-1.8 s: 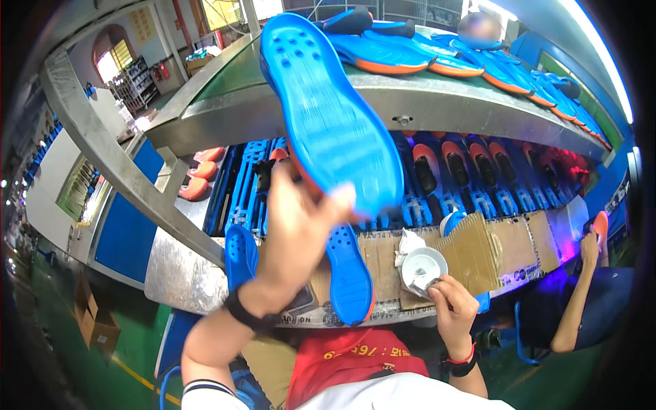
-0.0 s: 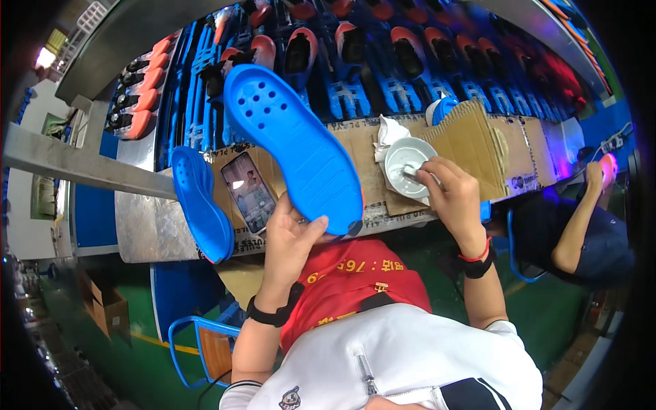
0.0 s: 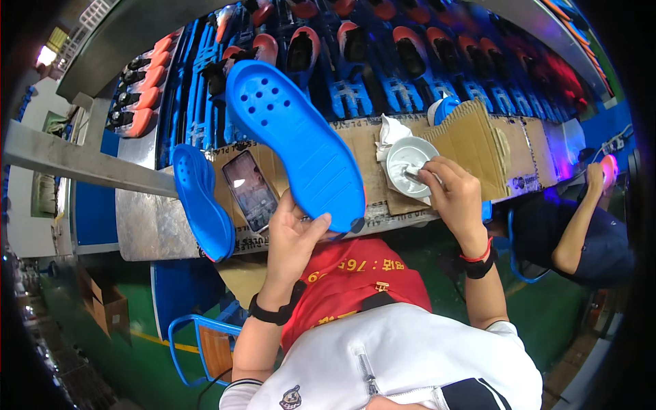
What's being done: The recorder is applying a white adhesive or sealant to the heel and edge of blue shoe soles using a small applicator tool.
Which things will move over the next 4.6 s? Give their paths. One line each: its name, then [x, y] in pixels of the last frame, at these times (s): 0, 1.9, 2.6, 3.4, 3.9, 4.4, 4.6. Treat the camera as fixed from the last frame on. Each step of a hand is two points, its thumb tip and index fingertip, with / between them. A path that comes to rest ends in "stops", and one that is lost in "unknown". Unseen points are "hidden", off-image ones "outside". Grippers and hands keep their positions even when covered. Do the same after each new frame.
small metal applicator with white tip: [417, 173] [395, 193] [418, 196] [390, 200] [392, 202] [387, 202] [385, 202]
blue shoe sole with orange edge: [301, 149] [320, 111] hidden hidden hidden hidden hidden
blue shoe sole with orange edge: [201, 203] [201, 203] [201, 203] [201, 203] [178, 207] [151, 214] [147, 215]
left hand: [328, 216]/[311, 182] [337, 211]/[304, 172] outside [199, 240]/[188, 237] [183, 232]/[195, 238] [170, 240]/[185, 250] [167, 240]/[181, 254]
right hand: [426, 173]/[428, 170] [409, 198]/[413, 191] [429, 194]/[432, 191] [404, 201]/[407, 194] [406, 200]/[408, 196] unknown

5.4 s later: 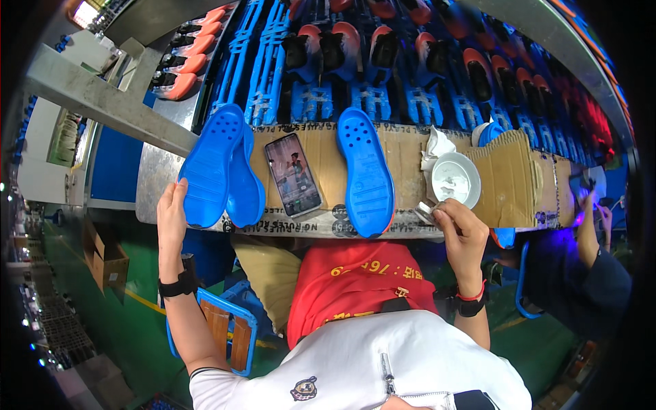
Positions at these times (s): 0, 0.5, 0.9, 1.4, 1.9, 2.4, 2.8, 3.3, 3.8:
small metal applicator with white tip: [427, 211] [425, 211] [406, 221] [396, 223] [399, 223] [430, 208] [447, 210] stops
blue shoe sole with orange edge: [210, 167] [291, 153] [343, 132] [358, 130] [366, 133] [364, 109] hidden hidden outside
left hand: [182, 182]/[190, 188] [323, 213]/[300, 174] [361, 214]/[340, 183] [365, 219]/[346, 194] [368, 223]/[349, 195] [370, 208]/[338, 172] outside outside unknown
right hand: [440, 213]/[444, 209] [439, 213]/[442, 208] [421, 226]/[427, 219] [408, 231]/[413, 225] [410, 230]/[417, 222] [440, 214]/[448, 208] [461, 214]/[465, 209] stops

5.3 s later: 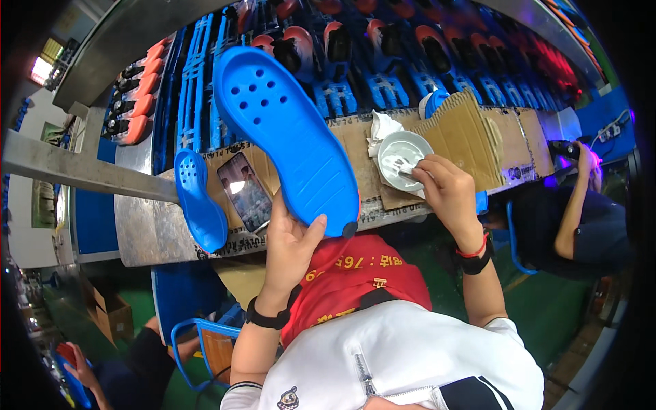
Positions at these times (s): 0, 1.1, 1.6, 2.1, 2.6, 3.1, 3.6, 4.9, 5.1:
small metal applicator with white tip: [409, 169] [355, 212] [365, 200] [407, 187] [395, 192] [375, 192] [378, 202] [409, 168] [402, 163]
blue shoe sole with orange edge: [292, 143] [314, 119] [323, 108] outside outside hidden hidden hidden hidden
stack of blue shoe soles: hidden [124, 214] [124, 214] [124, 214] [124, 214] [124, 214] [119, 209] [315, 159] [312, 159]
blue shoe sole with orange edge: hidden hidden hidden [87, 228] [87, 228] [87, 228] [91, 229] [305, 155] [301, 153]
left hand: [325, 216]/[299, 176] [329, 212]/[302, 177] [332, 208]/[306, 172] [224, 81]/[193, 42] [205, 62]/[200, 23] [125, 261]/[144, 252] [135, 224]/[140, 218] [332, 223]/[310, 200] [317, 226]/[284, 199]
right hand: [418, 173]/[420, 169] [369, 215]/[374, 207] [379, 206]/[383, 196] [422, 188]/[425, 185] [412, 191]/[416, 186] [390, 191]/[393, 186] [391, 203]/[394, 196] [419, 168]/[422, 163] [408, 166]/[410, 163]

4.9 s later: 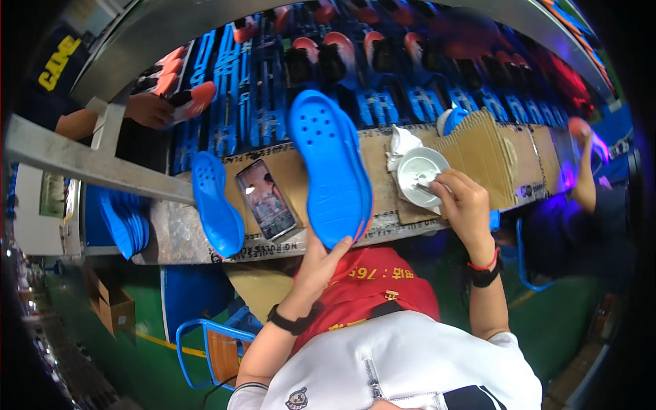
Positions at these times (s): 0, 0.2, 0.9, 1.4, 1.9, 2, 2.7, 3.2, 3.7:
small metal applicator with white tip: [427, 186] [421, 180] [423, 183] [398, 222] [384, 231] [386, 226] [388, 223] [421, 208] [413, 206]
stack of blue shoe soles: [338, 172] [336, 172] [315, 180] stops
blue shoe sole with orange edge: [330, 169] [329, 169] [314, 170] [329, 144] [336, 140] [337, 140] [355, 134] [201, 84] outside
left hand: [349, 236]/[328, 211] [335, 237]/[303, 208] [334, 232]/[317, 194] [352, 219]/[329, 183] [353, 223]/[328, 190] [354, 224]/[330, 191] [356, 225]/[334, 192] [258, 186]/[212, 151] outside
right hand: [437, 186]/[440, 181] [427, 183]/[429, 181] [438, 184]/[439, 180] [415, 225]/[418, 217] [398, 234]/[403, 226] [399, 232]/[404, 224] [399, 227]/[404, 219] [437, 207]/[440, 205] [428, 207]/[433, 204]

